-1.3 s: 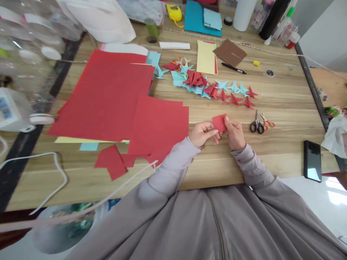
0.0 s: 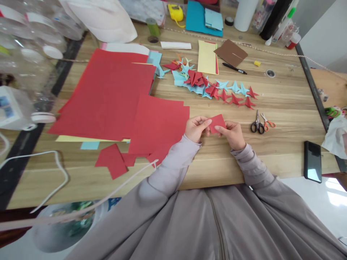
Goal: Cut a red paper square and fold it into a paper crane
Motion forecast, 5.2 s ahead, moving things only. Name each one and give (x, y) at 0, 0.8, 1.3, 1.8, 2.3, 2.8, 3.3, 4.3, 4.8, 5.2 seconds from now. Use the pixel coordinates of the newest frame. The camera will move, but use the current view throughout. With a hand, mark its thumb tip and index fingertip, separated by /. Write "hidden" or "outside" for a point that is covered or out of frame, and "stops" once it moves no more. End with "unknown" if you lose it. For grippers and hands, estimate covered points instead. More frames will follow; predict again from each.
small folded red paper square: (217, 123) (216, 124) (214, 125) (213, 124) (212, 126) (213, 127) (213, 128) (212, 129) stops
left hand: (213, 120)/(209, 123) (214, 122)/(210, 123) (216, 121)/(210, 122) (213, 119)/(213, 121) (217, 122)/(214, 123) (216, 121)/(216, 123) (216, 121)/(214, 124) (213, 119)/(214, 124) (211, 122)/(212, 121) (210, 122)/(212, 122)
right hand: (215, 127)/(218, 132) (214, 127)/(214, 124) (217, 125)/(216, 118) (216, 128)/(211, 129) (215, 126)/(214, 122) (213, 128)/(214, 131) stops

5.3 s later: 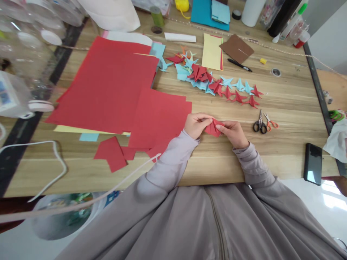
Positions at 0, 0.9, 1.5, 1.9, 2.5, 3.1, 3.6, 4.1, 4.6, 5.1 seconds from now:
left hand: (213, 119)/(215, 120) (219, 120)/(215, 123) (220, 119)/(214, 124) (219, 122)/(216, 125) (219, 122)/(216, 124) (218, 117)/(216, 121) (219, 120)/(217, 122) (220, 123)/(217, 121) (220, 123)/(217, 121) (219, 119)/(217, 121)

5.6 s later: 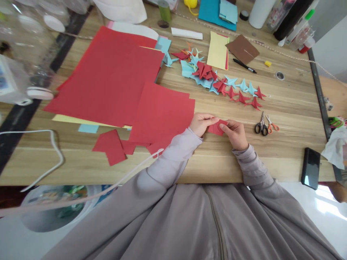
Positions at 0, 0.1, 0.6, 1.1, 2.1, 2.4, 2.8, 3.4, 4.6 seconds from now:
left hand: (221, 119)/(219, 121) (220, 117)/(220, 120) (222, 120)/(219, 118) (223, 122)/(221, 118) (222, 122)/(221, 114) (219, 119)/(216, 111) (218, 116)/(214, 108) (223, 124)/(220, 113) (220, 125)/(220, 116)
right hand: (220, 125)/(221, 130) (220, 124)/(221, 130) (221, 123)/(221, 129) (220, 124)/(220, 128) (219, 126)/(220, 130) (219, 127)/(218, 128) (223, 123)/(221, 123) (221, 122)/(222, 124) (226, 121)/(226, 122)

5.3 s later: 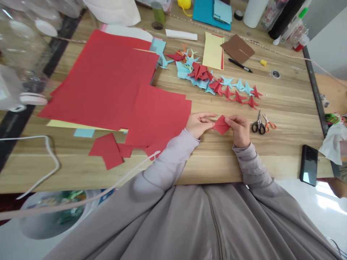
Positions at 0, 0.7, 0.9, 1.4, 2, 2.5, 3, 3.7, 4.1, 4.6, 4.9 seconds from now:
small folded red paper square: (222, 125) (223, 122) (220, 123) (214, 127) (211, 123) (213, 125) (214, 125) (220, 125) (218, 123) (221, 125) (222, 130)
left hand: (216, 124)/(216, 116) (216, 122)/(215, 115) (218, 122)/(216, 114) (217, 120)/(213, 118) (213, 115)/(208, 115) (218, 120)/(212, 120) (215, 115)/(213, 122) (225, 128)/(219, 130) (223, 124)/(217, 127) (224, 128)/(218, 134) (225, 132)/(218, 139)
right hand: (225, 119)/(225, 120) (228, 117)/(228, 119) (225, 119)/(224, 121) (215, 126)/(215, 126) (217, 126)/(214, 124) (216, 123)/(219, 129) (210, 129)/(214, 127) (222, 119)/(224, 121) (226, 116)/(223, 124) (221, 119)/(224, 127) (217, 124)/(220, 128)

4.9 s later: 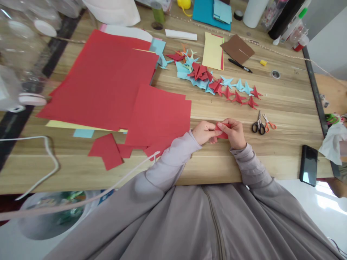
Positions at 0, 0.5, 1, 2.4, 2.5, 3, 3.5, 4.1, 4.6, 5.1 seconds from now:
small folded red paper square: (222, 131) (222, 131) (225, 128) (220, 121) (220, 122) (218, 126) stops
left hand: (225, 133)/(218, 139) (226, 129)/(220, 137) (226, 131)/(221, 135) (221, 123)/(219, 122) (219, 122)/(217, 118) (218, 122)/(216, 118) (217, 122)/(215, 118) (221, 123)/(218, 122) (221, 125)/(218, 124) (220, 122)/(218, 125)
right hand: (217, 124)/(221, 128) (220, 120)/(224, 128) (223, 117)/(227, 126) (223, 120)/(222, 119) (222, 121)/(221, 119) (221, 123)/(220, 119) (221, 123)/(221, 120) (221, 122)/(221, 118) (221, 121)/(221, 125) (220, 122)/(220, 126)

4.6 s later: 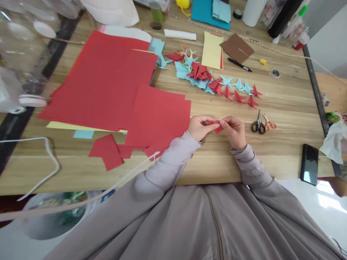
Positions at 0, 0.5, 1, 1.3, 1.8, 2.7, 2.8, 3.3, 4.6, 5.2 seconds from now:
left hand: (221, 124)/(218, 123) (220, 121)/(218, 125) (219, 123)/(218, 125) (219, 123)/(218, 124) (219, 123)/(220, 120) (217, 121)/(217, 119) (217, 120)/(216, 118) (218, 124)/(220, 116) (219, 123)/(216, 120) (214, 115)/(211, 112)
right hand: (220, 121)/(221, 125) (220, 122)/(220, 125) (221, 122)/(221, 126) (224, 120)/(225, 126) (227, 118)/(228, 125) (218, 123)/(221, 124) (220, 121)/(220, 124) (223, 119)/(220, 124) (219, 123)/(220, 120) (221, 121)/(223, 120)

